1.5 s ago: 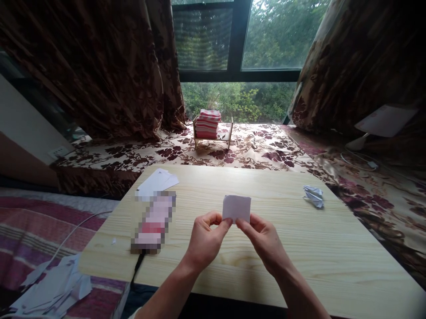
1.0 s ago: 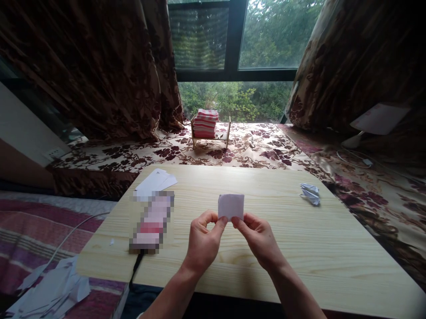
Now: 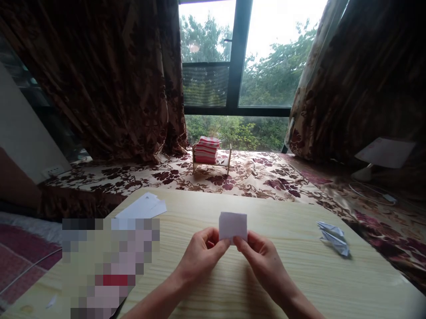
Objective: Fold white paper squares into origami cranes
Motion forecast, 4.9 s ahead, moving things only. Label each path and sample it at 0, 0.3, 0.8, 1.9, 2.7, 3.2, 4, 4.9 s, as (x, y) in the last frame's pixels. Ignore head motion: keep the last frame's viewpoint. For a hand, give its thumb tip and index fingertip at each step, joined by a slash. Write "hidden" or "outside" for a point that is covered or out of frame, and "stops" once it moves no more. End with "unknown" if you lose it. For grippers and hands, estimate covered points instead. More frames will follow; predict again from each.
small folded white paper: (233, 227) (228, 229) (225, 227) (233, 247) (223, 229) (225, 232) (232, 231) (232, 255)
left hand: (231, 241)/(228, 250) (230, 240)/(224, 252) (228, 238)/(231, 246) (231, 246)/(238, 252) (226, 241)/(221, 260) (230, 247)/(231, 255) (223, 239)/(225, 247) (231, 248)/(233, 263)
right hand: (234, 237)/(231, 244) (235, 237)/(238, 250) (226, 238)/(218, 237) (233, 248)/(226, 241) (238, 236)/(241, 252) (231, 246)/(229, 253) (238, 238)/(239, 247) (234, 248)/(224, 247)

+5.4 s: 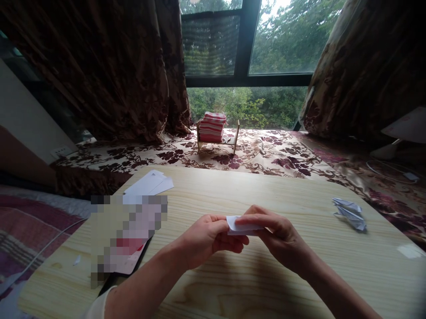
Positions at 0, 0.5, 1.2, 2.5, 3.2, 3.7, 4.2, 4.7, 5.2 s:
left hand: (240, 227)/(248, 235) (235, 226)/(251, 230) (240, 227)/(247, 229) (245, 225)/(253, 228) (235, 222)/(238, 231) (236, 223)/(239, 236) (236, 225)/(238, 239) (233, 217)/(237, 229) (236, 222)/(235, 237)
right hand: (248, 225)/(234, 224) (248, 224)/(234, 225) (249, 225)/(236, 212) (243, 214)/(242, 221) (240, 223)/(241, 231) (240, 222)/(241, 228) (240, 221)/(240, 230) (248, 207)/(244, 212) (237, 220)/(239, 229)

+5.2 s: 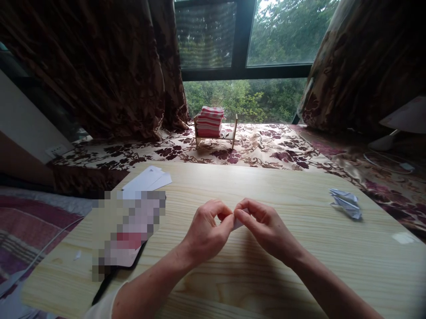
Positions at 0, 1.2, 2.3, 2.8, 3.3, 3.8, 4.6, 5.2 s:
small folded white paper: (238, 220) (243, 212) (241, 221) (236, 224) (245, 209) (232, 218) (235, 205) (244, 212)
left hand: (234, 214)/(233, 228) (230, 209)/(232, 211) (227, 217)/(227, 230) (232, 216)/(229, 231) (229, 207)/(230, 214) (227, 214)/(226, 231) (237, 215)/(237, 229) (240, 204)/(237, 219)
right hand: (235, 212)/(236, 220) (247, 200)/(246, 209) (250, 200)/(245, 203) (233, 213)/(235, 221) (250, 202)/(250, 207) (262, 192)/(259, 198) (251, 197)/(252, 207) (245, 201)/(245, 212)

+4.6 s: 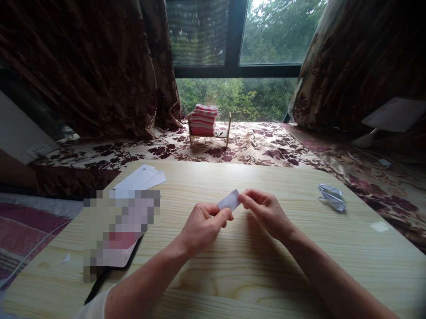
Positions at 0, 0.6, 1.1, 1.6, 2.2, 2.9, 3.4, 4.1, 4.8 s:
small folded white paper: (228, 202) (237, 208) (229, 198) (229, 200) (234, 205) stops
left hand: (230, 211)/(231, 225) (233, 200)/(231, 215) (223, 193)/(219, 208) (221, 192)/(221, 208) (228, 195)/(223, 213) (232, 200)/(239, 205) (231, 199)/(239, 205) (233, 201)/(239, 211) (232, 198)/(240, 205)
right hand: (243, 194)/(245, 203) (238, 197)/(238, 208) (257, 183)/(253, 197) (239, 209)/(232, 190) (239, 205)/(233, 199) (239, 201)/(236, 201) (242, 204)/(237, 193) (240, 205)/(234, 191) (242, 205)/(231, 192)

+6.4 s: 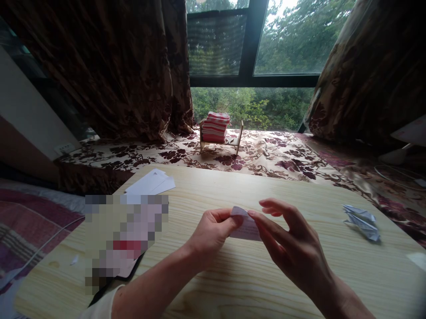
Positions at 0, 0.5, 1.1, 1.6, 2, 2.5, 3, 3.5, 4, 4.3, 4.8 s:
small folded white paper: (245, 225) (244, 210) (246, 222) (249, 220) (243, 217) (244, 213) (246, 218) (251, 216) (251, 230) (251, 247) (250, 245)
left hand: (248, 217)/(256, 216) (238, 210)/(249, 205) (247, 212)/(248, 223) (242, 208)/(242, 226) (239, 208)/(242, 220) (244, 217)/(252, 226) (247, 228)/(252, 235) (244, 223)/(247, 232) (251, 229)/(246, 204) (248, 243)/(246, 215) (236, 238)/(240, 217)
right hand: (263, 225)/(249, 211) (267, 218)/(262, 206) (257, 215)/(258, 231) (261, 212)/(259, 226) (247, 231)/(241, 216) (250, 228)/(245, 216) (252, 228)/(246, 216) (263, 218)/(256, 222) (268, 211)/(260, 212) (261, 226)/(256, 226) (261, 232)/(267, 241)

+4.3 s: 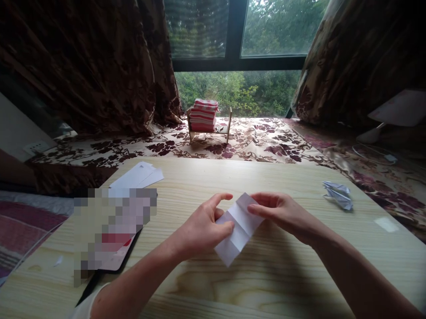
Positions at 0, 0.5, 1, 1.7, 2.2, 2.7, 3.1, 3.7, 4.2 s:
small folded white paper: (238, 228) (238, 226) (236, 229) (233, 234) (233, 235) (233, 235) (233, 235) (232, 236) (230, 238)
left hand: (234, 225)/(234, 199) (224, 222)/(228, 202) (231, 227)/(231, 231) (232, 227)/(233, 229) (232, 227)/(234, 227) (233, 227)/(234, 227) (232, 229)/(235, 226) (229, 222)/(234, 220) (227, 225)/(236, 222)
right hand: (247, 207)/(243, 209) (248, 213)/(254, 221) (245, 212)/(243, 215) (246, 220)/(239, 223) (244, 223)/(242, 233) (244, 225)/(242, 234) (244, 225)/(241, 235) (244, 228)/(240, 238) (247, 230)/(241, 239)

